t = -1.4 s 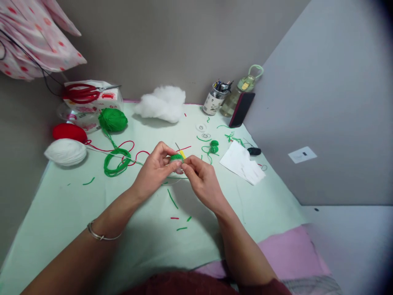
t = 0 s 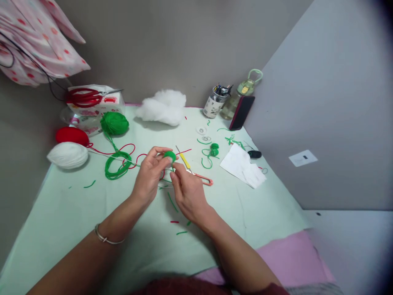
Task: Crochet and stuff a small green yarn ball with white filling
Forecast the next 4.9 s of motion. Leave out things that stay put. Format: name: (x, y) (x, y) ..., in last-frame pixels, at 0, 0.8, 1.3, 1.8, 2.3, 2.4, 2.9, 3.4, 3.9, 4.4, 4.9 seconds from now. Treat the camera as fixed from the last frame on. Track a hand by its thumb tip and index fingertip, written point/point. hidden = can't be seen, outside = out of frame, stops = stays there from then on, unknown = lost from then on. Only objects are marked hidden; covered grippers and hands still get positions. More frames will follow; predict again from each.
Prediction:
small green crocheted ball: (170, 157) (168, 153) (167, 153) (168, 154) (168, 156) (167, 156) (167, 155) (184, 158) (182, 158) (179, 161) (174, 159)
yellow crochet hook: (184, 159) (192, 152) (185, 181) (187, 178) (171, 173) (173, 176) (188, 167) (193, 161) (190, 160) (188, 163) (191, 159)
left hand: (173, 157)/(169, 152) (172, 155)/(169, 149) (173, 157)/(173, 148) (172, 158)/(174, 150) (169, 160)/(174, 155) (167, 159)/(173, 153) (169, 157)/(164, 151) (181, 161)/(183, 154) (183, 162)/(184, 159) (184, 165)/(176, 163) (181, 161)/(176, 156)
right hand: (173, 174)/(167, 173) (192, 154)/(188, 153) (177, 168)/(167, 173) (178, 166)/(171, 173) (169, 174)/(165, 180) (171, 171)/(166, 179) (181, 168)/(175, 166) (185, 160)/(184, 153) (184, 160)/(182, 153) (179, 163)/(177, 156) (191, 158)/(183, 160)

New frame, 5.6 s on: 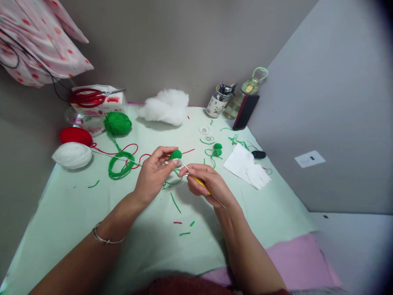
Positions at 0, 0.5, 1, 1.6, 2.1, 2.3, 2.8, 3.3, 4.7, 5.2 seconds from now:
small green crocheted ball: (176, 156) (177, 156) (176, 161) (158, 146) (182, 160) (175, 153) (182, 159) (178, 163) (183, 164) (181, 162)
yellow crochet hook: (198, 180) (198, 177) (178, 172) (191, 165) (203, 159) stops
left hand: (180, 161)/(178, 152) (181, 160)/(179, 154) (178, 162)/(178, 162) (162, 149)/(160, 142) (181, 159)/(184, 151) (177, 156)/(177, 150) (183, 162)/(180, 155) (183, 166)/(175, 162) (187, 165)/(178, 163) (186, 165)/(178, 159)
right hand: (188, 169)/(181, 177) (188, 167)/(183, 173) (179, 179)/(174, 184) (162, 212)/(150, 221) (178, 170)/(176, 167) (187, 163)/(188, 176) (184, 163)/(186, 177) (183, 171)/(186, 182) (187, 165)/(189, 177) (184, 166)/(188, 179)

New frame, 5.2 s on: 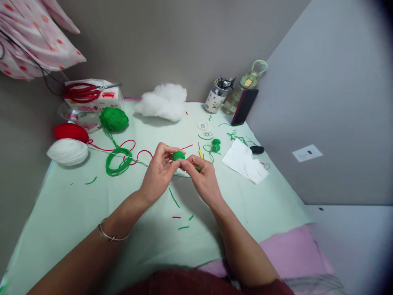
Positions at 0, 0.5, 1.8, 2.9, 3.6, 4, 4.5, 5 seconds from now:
small green crocheted ball: (179, 157) (173, 158) (168, 162) (171, 168) (171, 168) (171, 168) (180, 164) (176, 157)
large wad of white filling: (163, 103) (163, 103) (163, 103) (158, 137) (164, 101) (162, 106) stops
small tuft of white filling: hidden hidden hidden (138, 141) (100, 123) (123, 131) (154, 151) (165, 159)
left hand: (184, 160)/(176, 154) (179, 160)/(172, 155) (171, 166)/(173, 162) (145, 140)/(143, 144) (115, 123)/(114, 115) (137, 129)/(133, 129) (156, 141)/(153, 159) (181, 162)/(172, 164)
right hand: (183, 161)/(186, 174) (180, 171)/(180, 179) (165, 121)/(162, 111) (154, 144)/(141, 131) (149, 114)/(144, 99) (171, 156)/(163, 150) (180, 168)/(174, 163) (179, 167)/(175, 151)

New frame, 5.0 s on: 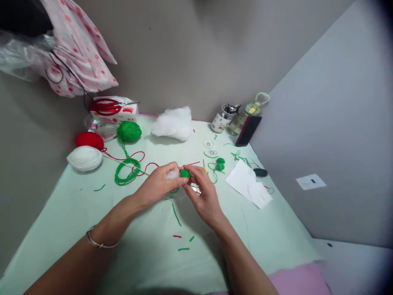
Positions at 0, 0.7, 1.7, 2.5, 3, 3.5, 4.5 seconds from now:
small green crocheted ball: (185, 175) (185, 172) (192, 172) (190, 169) (183, 171) (187, 172) (189, 174)
small tuft of white filling: (173, 175) (173, 170) (185, 172) (185, 175) (182, 176) (185, 182) (186, 188)
left hand: (189, 179)/(179, 180) (189, 171)/(186, 170) (185, 172)/(193, 173) (190, 175)/(184, 168) (185, 176)/(185, 170) (191, 180)/(189, 171) (189, 175)/(187, 172)
right hand: (185, 184)/(183, 167) (201, 174)/(201, 176) (192, 172)/(195, 185) (191, 177)/(190, 184) (186, 178)/(190, 191) (189, 177)/(196, 190) (189, 179)/(195, 189)

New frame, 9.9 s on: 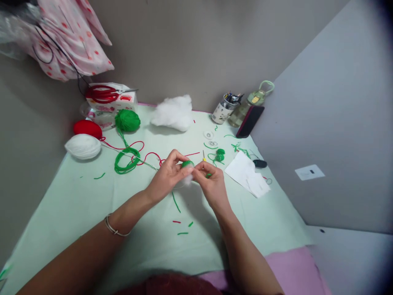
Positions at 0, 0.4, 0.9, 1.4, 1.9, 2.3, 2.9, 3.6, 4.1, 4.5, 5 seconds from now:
small tuft of white filling: (188, 178) (181, 181) (180, 178) (186, 179) (180, 179) (191, 174) (188, 174) (185, 174) (193, 168) (185, 169) (189, 170)
right hand: (190, 168)/(195, 178) (187, 177)/(188, 182) (199, 166)/(202, 170) (190, 166)/(197, 180) (186, 178)/(196, 185) (193, 167)/(201, 181) (190, 173)/(191, 184) (186, 176)/(192, 185) (192, 169)/(198, 182) (184, 174)/(190, 186) (189, 167)/(193, 183)

